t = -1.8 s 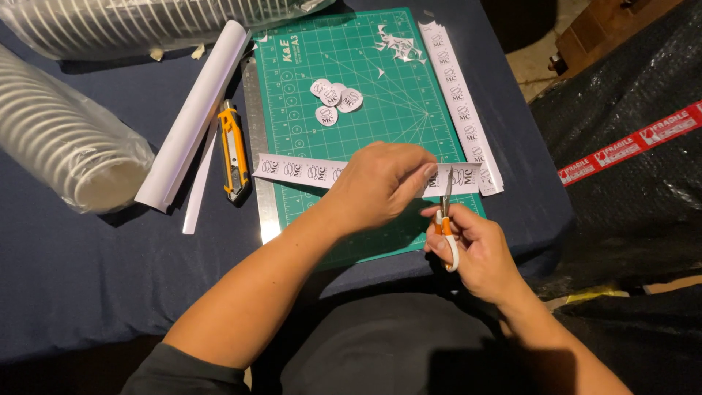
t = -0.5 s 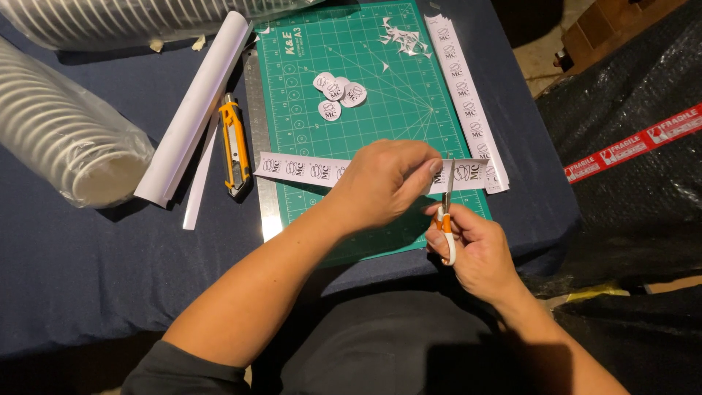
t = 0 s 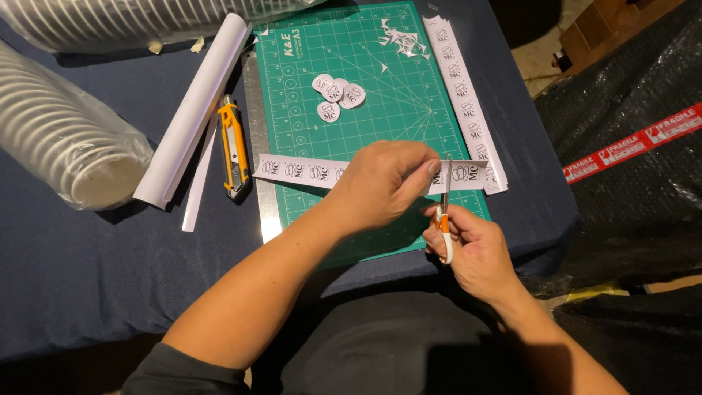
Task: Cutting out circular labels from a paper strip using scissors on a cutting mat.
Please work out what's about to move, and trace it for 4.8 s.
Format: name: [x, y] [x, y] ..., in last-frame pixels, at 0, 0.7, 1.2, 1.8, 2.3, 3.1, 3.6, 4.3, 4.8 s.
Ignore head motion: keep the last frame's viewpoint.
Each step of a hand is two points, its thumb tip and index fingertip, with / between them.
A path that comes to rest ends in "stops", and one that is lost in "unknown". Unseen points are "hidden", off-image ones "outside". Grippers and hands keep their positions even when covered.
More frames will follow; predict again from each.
orange and white scissors: [444, 215] [443, 214] [479, 172] [440, 220] [435, 211] [434, 212] [433, 211] [436, 209] [492, 162]
white paper strip of MC labels: [370, 174] [345, 174] [349, 176] [357, 171] [358, 175] [356, 177] [355, 177] [338, 180] [373, 173]
left hand: [433, 161]/[439, 173] [430, 159]/[433, 176] [438, 169]/[427, 176] [417, 155]/[413, 169] [419, 161]/[415, 172] [416, 158]/[413, 176] [417, 159]/[412, 175] [413, 159]/[411, 177] [416, 158]/[412, 168]
right hand: [426, 232]/[424, 214] [425, 232]/[425, 214] [446, 184]/[458, 165] [425, 238]/[422, 218] [420, 228]/[415, 211] [420, 230]/[416, 212] [419, 229]/[415, 213] [420, 223]/[420, 211] [458, 170]/[473, 152]

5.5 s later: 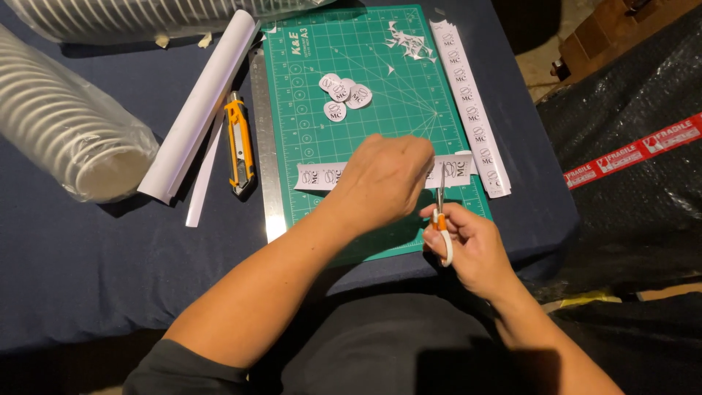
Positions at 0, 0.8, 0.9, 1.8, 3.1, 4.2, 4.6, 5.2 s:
orange and white scissors: [440, 216] [440, 214] [440, 214] [437, 214] [487, 177] [442, 218] stops
white paper strip of MC labels: [384, 173] [385, 175] [384, 176] [384, 176] [394, 172] [402, 178] stops
right hand: [424, 233]/[422, 216] [424, 230]/[419, 214] [423, 230]/[419, 215] [421, 229]/[420, 215] [464, 189]/[467, 176] [426, 234]/[422, 218] stops

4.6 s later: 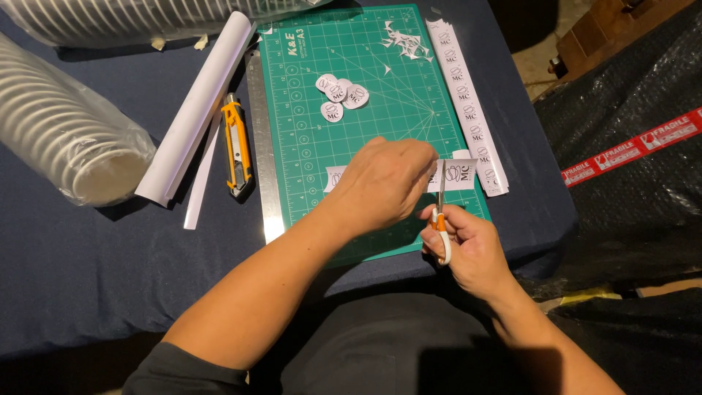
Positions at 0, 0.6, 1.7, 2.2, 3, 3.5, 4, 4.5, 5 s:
orange and white scissors: [440, 216] [439, 214] [481, 177] [462, 212] [439, 215] [438, 214] [437, 214] [437, 213] [486, 171]
white paper strip of MC labels: [400, 177] [400, 176] [392, 185] [417, 167] [424, 175] [424, 175] [424, 174] [411, 175] [433, 177]
left hand: [428, 166]/[425, 172] [428, 167]/[424, 173] [437, 179]/[429, 180] [425, 161]/[419, 166] [427, 168]/[424, 172] [428, 166]/[424, 172] [427, 164]/[424, 174] [428, 164]/[422, 171] [430, 173]/[424, 177]
right hand: [423, 232]/[421, 216] [422, 231]/[421, 216] [448, 188]/[459, 171] [444, 226]/[436, 211] [422, 231]/[418, 217] [421, 230]/[420, 216] [419, 230]/[420, 216] [419, 228]/[422, 215] [456, 180]/[468, 163]

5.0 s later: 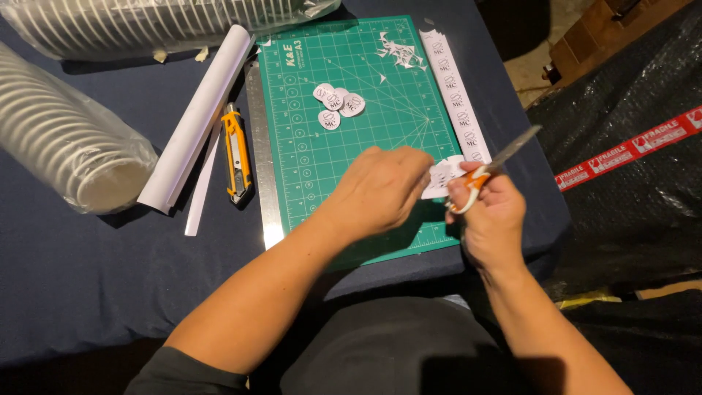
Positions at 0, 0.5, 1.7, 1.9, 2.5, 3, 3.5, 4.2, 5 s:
orange and white scissors: [480, 174] [452, 221] [435, 221] [435, 220] [433, 220] [433, 219] [433, 220] [440, 214] [474, 196]
white paper strip of MC labels: [428, 181] [425, 170] [428, 179] [429, 179] [428, 179] [429, 179] [429, 179] [424, 180] [432, 154]
left hand: [425, 177]/[419, 181] [419, 164]/[416, 169] [426, 171]/[419, 178] [425, 171]/[419, 177] [426, 170]/[418, 178] [426, 169]/[418, 179] [425, 169]/[417, 181] [420, 171]/[418, 181] [418, 158]/[423, 160]
right hand: [451, 184]/[462, 167] [438, 236]/[431, 221] [418, 236]/[415, 221] [418, 237]/[415, 220] [417, 237]/[415, 221] [415, 237]/[416, 222] [416, 235]/[418, 220] [422, 226]/[423, 212] [457, 207]/[449, 192]

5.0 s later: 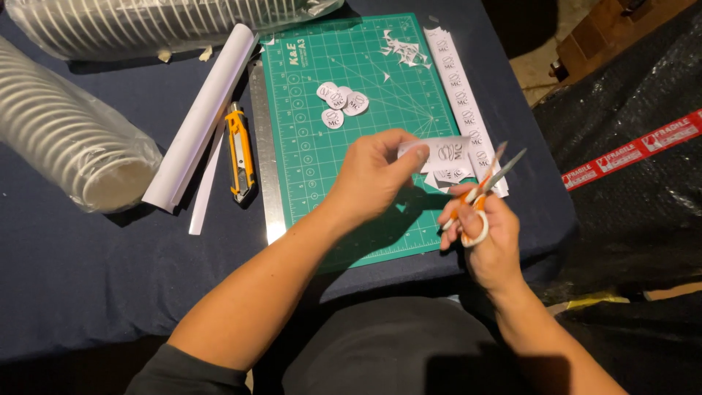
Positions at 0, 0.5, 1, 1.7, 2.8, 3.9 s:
orange and white scissors: [478, 195] [443, 213] [442, 213] [440, 211] [439, 210] [451, 208]
white paper strip of MC labels: [435, 154] [443, 168] [444, 170] [444, 169] [426, 168] [394, 198]
left hand: [422, 157]/[427, 159] [432, 167]/[439, 168] [436, 171]/[445, 171] [431, 167]/[438, 167] [428, 164]/[435, 167] [398, 183]/[397, 168]
right hand: [460, 207]/[453, 191] [425, 227]/[423, 211] [424, 228]/[423, 212] [422, 226]/[423, 211] [421, 222]/[422, 211] [432, 221]/[430, 201]

